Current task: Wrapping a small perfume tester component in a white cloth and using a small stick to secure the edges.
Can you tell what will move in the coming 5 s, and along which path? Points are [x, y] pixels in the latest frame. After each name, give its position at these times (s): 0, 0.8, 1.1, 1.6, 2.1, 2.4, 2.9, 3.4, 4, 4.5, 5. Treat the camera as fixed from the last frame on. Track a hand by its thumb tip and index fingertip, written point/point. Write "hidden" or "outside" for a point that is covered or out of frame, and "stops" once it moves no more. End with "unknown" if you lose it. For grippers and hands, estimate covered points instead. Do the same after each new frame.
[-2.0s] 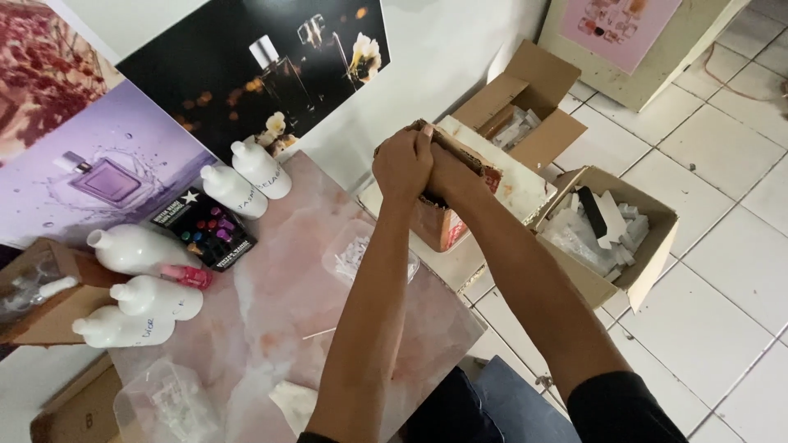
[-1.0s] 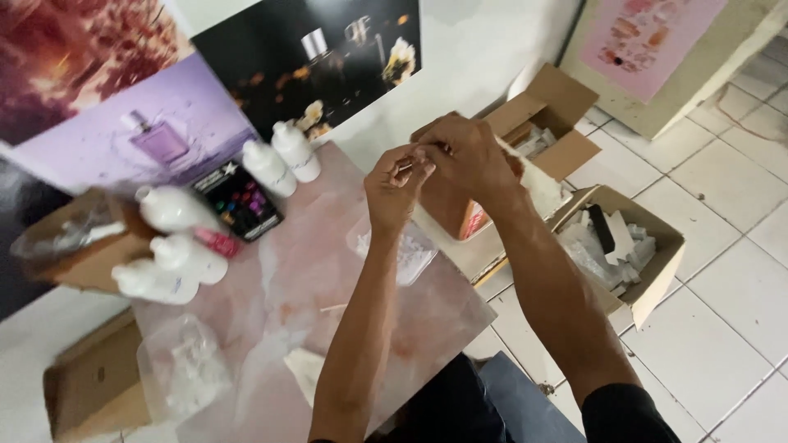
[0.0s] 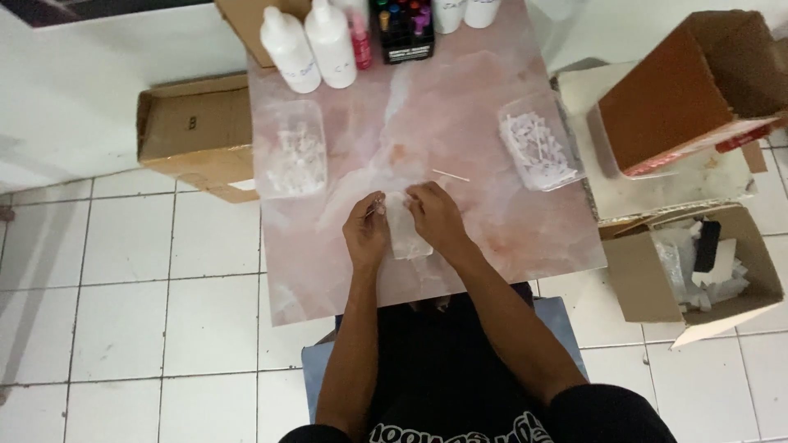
white cloth: [405, 230] [421, 223] [416, 217] [402, 201] [400, 206] [400, 203] [416, 193] [410, 191] [414, 202] [401, 188] [401, 189]
left hand: [380, 207]/[379, 193] [380, 215]/[380, 201] [393, 210]/[393, 205] [391, 200]/[394, 193] [369, 202]/[369, 201] [372, 200]/[370, 195] [397, 206]/[404, 190] [406, 213]/[403, 201] [409, 215]/[406, 197] [403, 208]/[402, 201] [391, 203]/[388, 189]
right hand: [409, 198]/[407, 192] [414, 210]/[430, 196] [423, 205]/[423, 192] [400, 212]/[396, 201] [426, 198]/[427, 203] [420, 201]/[421, 212] [428, 209]/[426, 184] [410, 206]/[407, 197] [406, 196]/[404, 197] [408, 198]/[407, 201] [404, 198]/[400, 199]

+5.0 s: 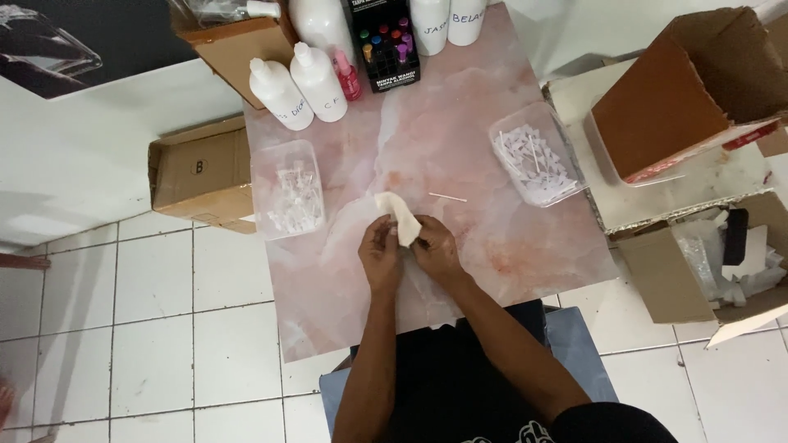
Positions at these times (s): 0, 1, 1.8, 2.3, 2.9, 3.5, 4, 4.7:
white cloth: [401, 219] [410, 220] [410, 223] [411, 222] [401, 219] [408, 228] [414, 238] [405, 243]
left hand: [393, 230]/[389, 216] [404, 236]/[394, 212] [399, 233]/[402, 228] [404, 235]/[397, 227] [395, 235]/[393, 215] [398, 234]/[397, 226] [392, 225]/[392, 224] [399, 229]/[401, 223]
right hand: [405, 227]/[401, 228] [410, 231]/[404, 227] [413, 220]/[406, 222] [411, 228]/[408, 223] [409, 228]/[398, 230] [411, 223]/[408, 239] [425, 226]/[411, 229] [412, 227]/[403, 227]

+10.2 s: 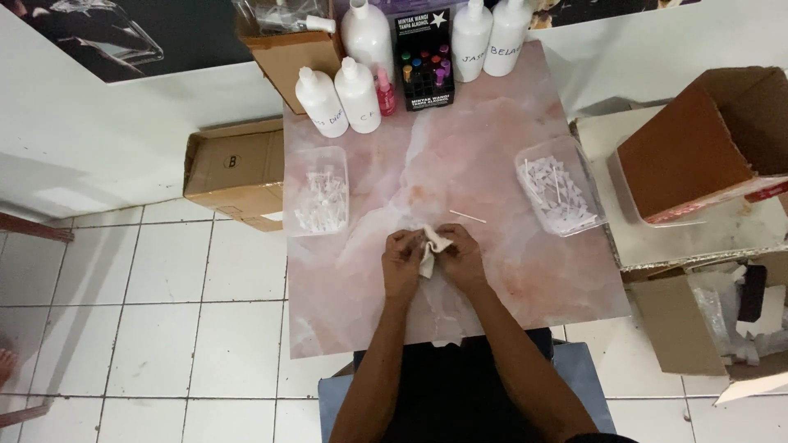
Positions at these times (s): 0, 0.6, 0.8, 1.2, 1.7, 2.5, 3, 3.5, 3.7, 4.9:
right hand: [435, 240]/[432, 241] [433, 237]/[428, 235] [431, 239]/[429, 236] [428, 241]/[428, 240] [428, 239]/[426, 239] [431, 237]/[429, 233] [429, 241]/[425, 228] [431, 240]/[424, 237] [431, 240]/[425, 240] [426, 239]/[427, 225]

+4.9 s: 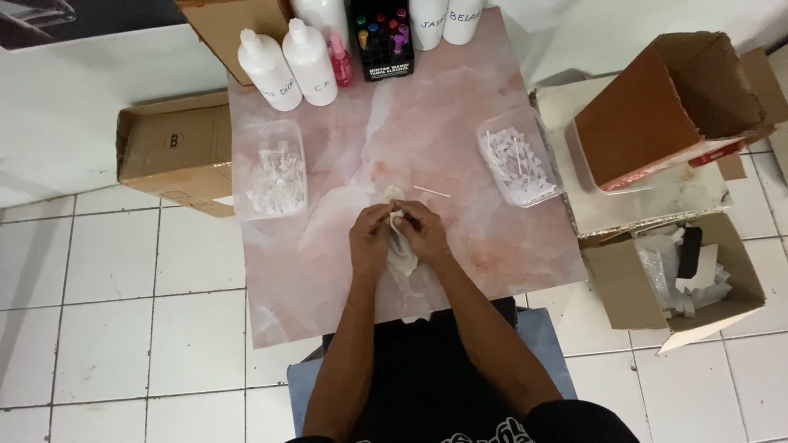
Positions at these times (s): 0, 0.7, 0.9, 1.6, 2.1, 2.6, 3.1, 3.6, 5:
thin white stick: [432, 191] [432, 191] [432, 191] [427, 189] [401, 208] [399, 209] [392, 203] [384, 203] [385, 199]
left hand: [388, 216]/[390, 205] [383, 213]/[380, 202] [393, 220]/[381, 197] [362, 206]/[367, 191] [389, 212]/[385, 200] [388, 214]/[388, 204] [380, 210]/[375, 202] [377, 208]/[367, 191] [369, 206]/[366, 194]
right hand: [393, 217]/[393, 203] [400, 211]/[405, 209] [393, 215]/[394, 209] [427, 195]/[430, 184] [410, 205]/[409, 208] [407, 206]/[405, 209] [408, 200]/[403, 194] [397, 204]/[391, 200] [404, 194]/[400, 194]

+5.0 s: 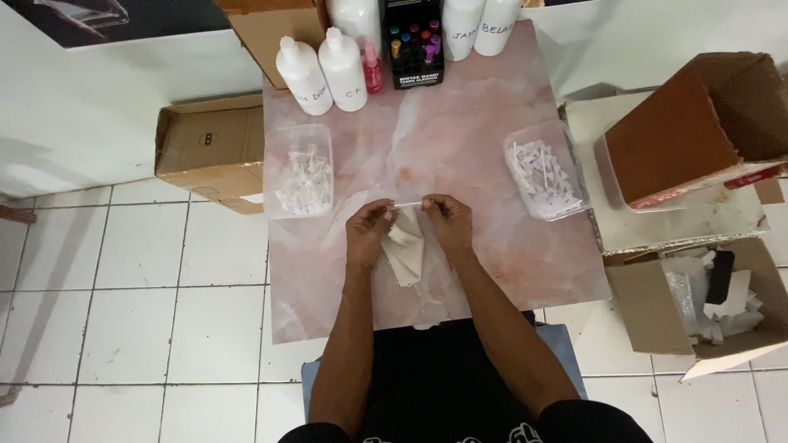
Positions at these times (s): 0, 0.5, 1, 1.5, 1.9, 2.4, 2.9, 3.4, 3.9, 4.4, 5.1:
thin white stick: [409, 204] [412, 189] [413, 187] [408, 191] [409, 195] stops
small clear glass tester vial: [384, 210] [388, 197] [391, 190] [386, 192] [389, 198] [388, 197] [391, 202] [394, 200] [392, 203] [395, 203] [388, 201]
left hand: [393, 211]/[390, 199] [398, 198]/[396, 187] [400, 192]/[397, 179] [394, 190]/[393, 182] [399, 198]/[399, 188] [391, 186]/[396, 185] [405, 198]/[403, 192] [389, 188]/[403, 190] [398, 186]/[403, 187] [410, 210]/[406, 191] [401, 206]/[393, 176]
right hand: [428, 201]/[424, 200] [428, 186]/[424, 187] [429, 183]/[425, 188] [422, 190]/[418, 193] [420, 195]/[416, 194] stops

